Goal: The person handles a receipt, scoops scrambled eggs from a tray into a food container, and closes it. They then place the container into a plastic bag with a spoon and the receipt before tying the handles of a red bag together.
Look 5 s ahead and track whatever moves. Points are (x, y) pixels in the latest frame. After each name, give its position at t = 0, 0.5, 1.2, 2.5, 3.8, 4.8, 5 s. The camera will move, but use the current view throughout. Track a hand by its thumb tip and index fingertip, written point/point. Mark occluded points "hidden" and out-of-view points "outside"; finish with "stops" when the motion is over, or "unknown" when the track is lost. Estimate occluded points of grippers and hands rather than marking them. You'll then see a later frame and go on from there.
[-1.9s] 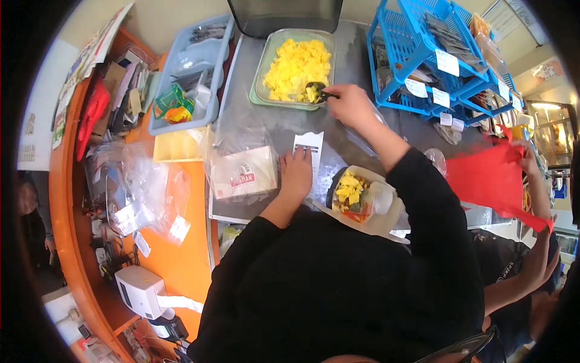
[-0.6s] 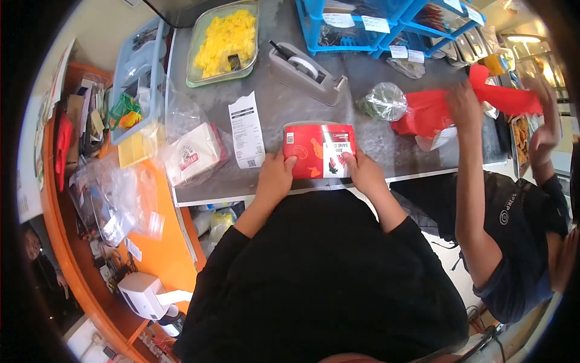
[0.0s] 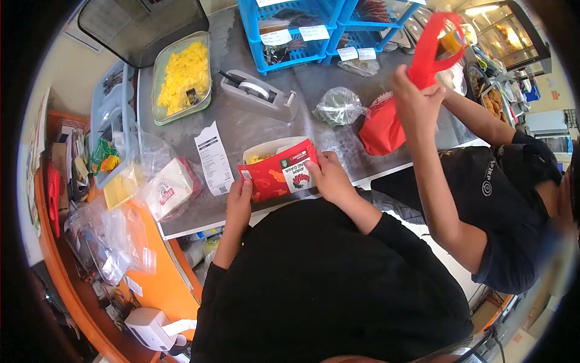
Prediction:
red takeaway food box: (279, 170) (275, 171) (281, 175) (288, 183) (277, 177) stops
left hand: (250, 182)/(250, 181) (252, 158)/(241, 144) (273, 161)/(265, 152) (281, 210)/(265, 171) (145, 241)/(135, 241) (124, 251)/(119, 246) (109, 245)/(101, 245)
right hand: (308, 163)/(317, 150) (293, 151)/(290, 136) (289, 149)/(292, 148) (297, 116)/(301, 115) (191, 188)/(188, 187) (127, 235)/(125, 234) (122, 241)/(120, 241)

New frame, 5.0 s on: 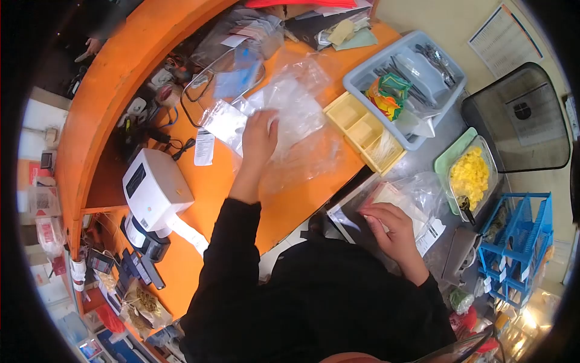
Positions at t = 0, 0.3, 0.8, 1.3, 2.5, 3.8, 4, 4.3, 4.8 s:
clear plastic bag: (290, 111) (297, 106) (412, 209) (424, 285) (284, 205) (293, 199) (303, 196) (362, 216) (407, 278)
thin clear cable tie: hidden hidden hidden hidden hidden (403, 152) (452, 178) (488, 290) (466, 303)
left hand: (280, 124)/(272, 106) (287, 84)/(286, 77) (367, 221)/(362, 221) (425, 314)/(432, 296) (256, 201)/(264, 186) (264, 199)/(277, 184) (267, 203)/(289, 190) (355, 242)/(380, 235) (427, 303)/(435, 286)
right hand: (371, 219)/(368, 213) (370, 221)/(367, 211) (444, 262)/(453, 257) (443, 315)/(453, 310) (388, 150)/(395, 153) (416, 146)/(414, 145) (462, 184)/(459, 180) (492, 297)/(492, 294) (475, 300)/(476, 301)

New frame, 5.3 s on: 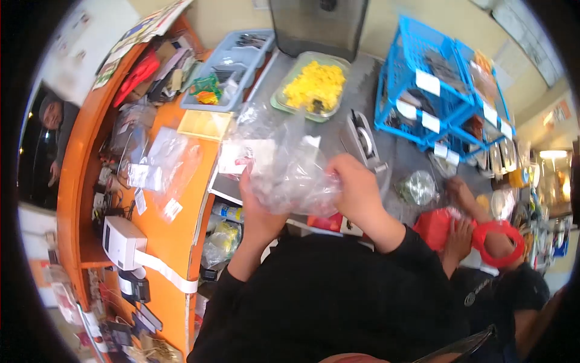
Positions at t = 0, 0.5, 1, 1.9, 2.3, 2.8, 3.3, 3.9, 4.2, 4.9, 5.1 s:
red takeaway food box: (333, 223) (333, 223) (333, 223) (333, 223) (336, 208) (354, 193) (336, 196) (338, 190) (322, 215) (316, 214) (325, 212)
clear plastic bag: (290, 177) (264, 184) (273, 187) (283, 202) (273, 201) (333, 218) (314, 212) (313, 214) (297, 205) (343, 210) (349, 210)
left hand: (296, 199)/(257, 167) (232, 204)/(221, 202) (239, 206)/(239, 207) (264, 209)/(259, 200) (250, 197)/(251, 188) (329, 203)/(336, 199) (298, 205)/(291, 199) (299, 215)/(290, 200) (283, 185)/(285, 191) (307, 195)/(303, 179) (312, 204)/(308, 188)
right hand: (332, 188)/(336, 175) (320, 152)/(333, 161) (314, 148)/(310, 139) (306, 201)/(297, 166) (344, 230)/(348, 182) (348, 227)/(362, 163) (335, 216)/(350, 173) (339, 214)/(359, 172) (339, 238)/(338, 194) (324, 230)/(321, 204) (331, 222)/(334, 193)

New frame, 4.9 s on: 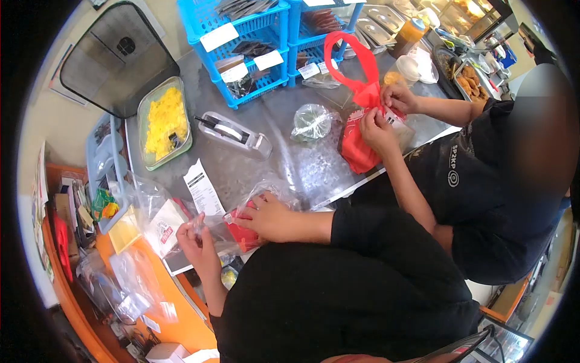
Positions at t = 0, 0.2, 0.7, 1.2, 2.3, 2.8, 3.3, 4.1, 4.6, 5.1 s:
red takeaway food box: (246, 225) (250, 217) (247, 222) (245, 205) (252, 221) (254, 216) (254, 216) (254, 216) (252, 213) (243, 214)
clear plastic bag: (249, 213) (246, 215) (222, 232) (219, 219) (213, 245) (186, 255) (179, 256) (217, 239) (230, 225) (231, 221)
thin clear cable tie: hidden hidden hidden hidden hidden hidden (120, 230) (199, 182) hidden hidden
left hand: (210, 230)/(195, 223) (212, 240)/(197, 231) (183, 258)/(164, 251) (186, 259)/(146, 252) (186, 266)/(171, 254) (190, 274)/(184, 265) (184, 274)/(179, 266) (209, 261)/(203, 258) (186, 244)/(147, 238) (179, 250)/(131, 259)
right hand: (258, 237)/(234, 220) (256, 227)/(234, 204) (275, 196)/(261, 171) (243, 234)/(211, 198) (262, 231)/(247, 228) (117, 226)/(118, 223) (118, 224)/(119, 224) (206, 171)/(207, 163) (279, 204)/(273, 171) (291, 188)/(285, 163)

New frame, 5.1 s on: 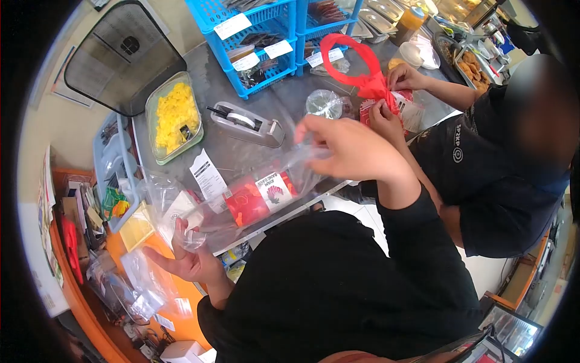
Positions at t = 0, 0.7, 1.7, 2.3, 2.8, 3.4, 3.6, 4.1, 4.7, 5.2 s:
red takeaway food box: (261, 197) (254, 210) (265, 204) (254, 202) (222, 250) (237, 226) stops
clear plastic bag: (254, 198) (229, 217) (257, 208) (233, 212) (207, 258) (215, 238) (217, 242) (216, 240) (227, 237) (231, 229)
thin clear cable tie: hidden hidden hidden hidden hidden (213, 173) (214, 221) hidden hidden hidden
left hand: (198, 234)/(147, 247) (227, 230)/(200, 210) (258, 200)/(254, 190) (191, 197)/(209, 199) (205, 262)/(196, 257) (224, 234)/(221, 234) (224, 233)/(227, 231) (233, 232)/(222, 225) (221, 238)/(214, 231) (229, 230)/(229, 226)
right hand: (312, 162)/(305, 138) (258, 189)/(253, 131) (314, 135)/(321, 99) (254, 214)/(243, 181) (233, 183)/(231, 182) (212, 172)/(212, 171) (215, 217)/(214, 215) (219, 221)/(217, 219) (232, 224)/(227, 223) (232, 214)/(231, 211)

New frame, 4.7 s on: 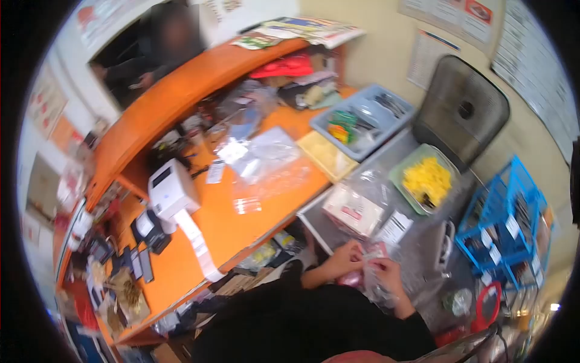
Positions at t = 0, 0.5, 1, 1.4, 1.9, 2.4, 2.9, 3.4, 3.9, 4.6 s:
red takeaway food box: (362, 268) (362, 268) (362, 268) (362, 268) (340, 231) (395, 259) (400, 239) stops
clear plastic bag: (372, 270) (371, 270) (374, 267) (367, 272) (338, 229) (393, 249) (392, 239) stops
paper order receipt: (393, 231) (393, 231) (393, 231) (390, 234) (442, 254) (455, 283) (419, 285) (423, 278) (425, 282) (410, 280)
left hand: (362, 262)/(364, 253) (364, 265)/(365, 262) (366, 267)/(365, 263) (361, 275)/(367, 269) (335, 203)/(347, 206) (383, 221)/(387, 230) (413, 281)/(415, 277) (419, 269)/(425, 268) (423, 271)/(428, 272) (410, 271)/(418, 264)
right hand: (372, 267)/(371, 262) (377, 263)/(377, 261) (388, 254)/(387, 253) (404, 227)/(409, 223) (459, 257)/(470, 253) (463, 283)/(481, 275) (424, 284)/(447, 266) (448, 272)/(449, 276) (437, 263)/(432, 266) (419, 253)/(418, 251)

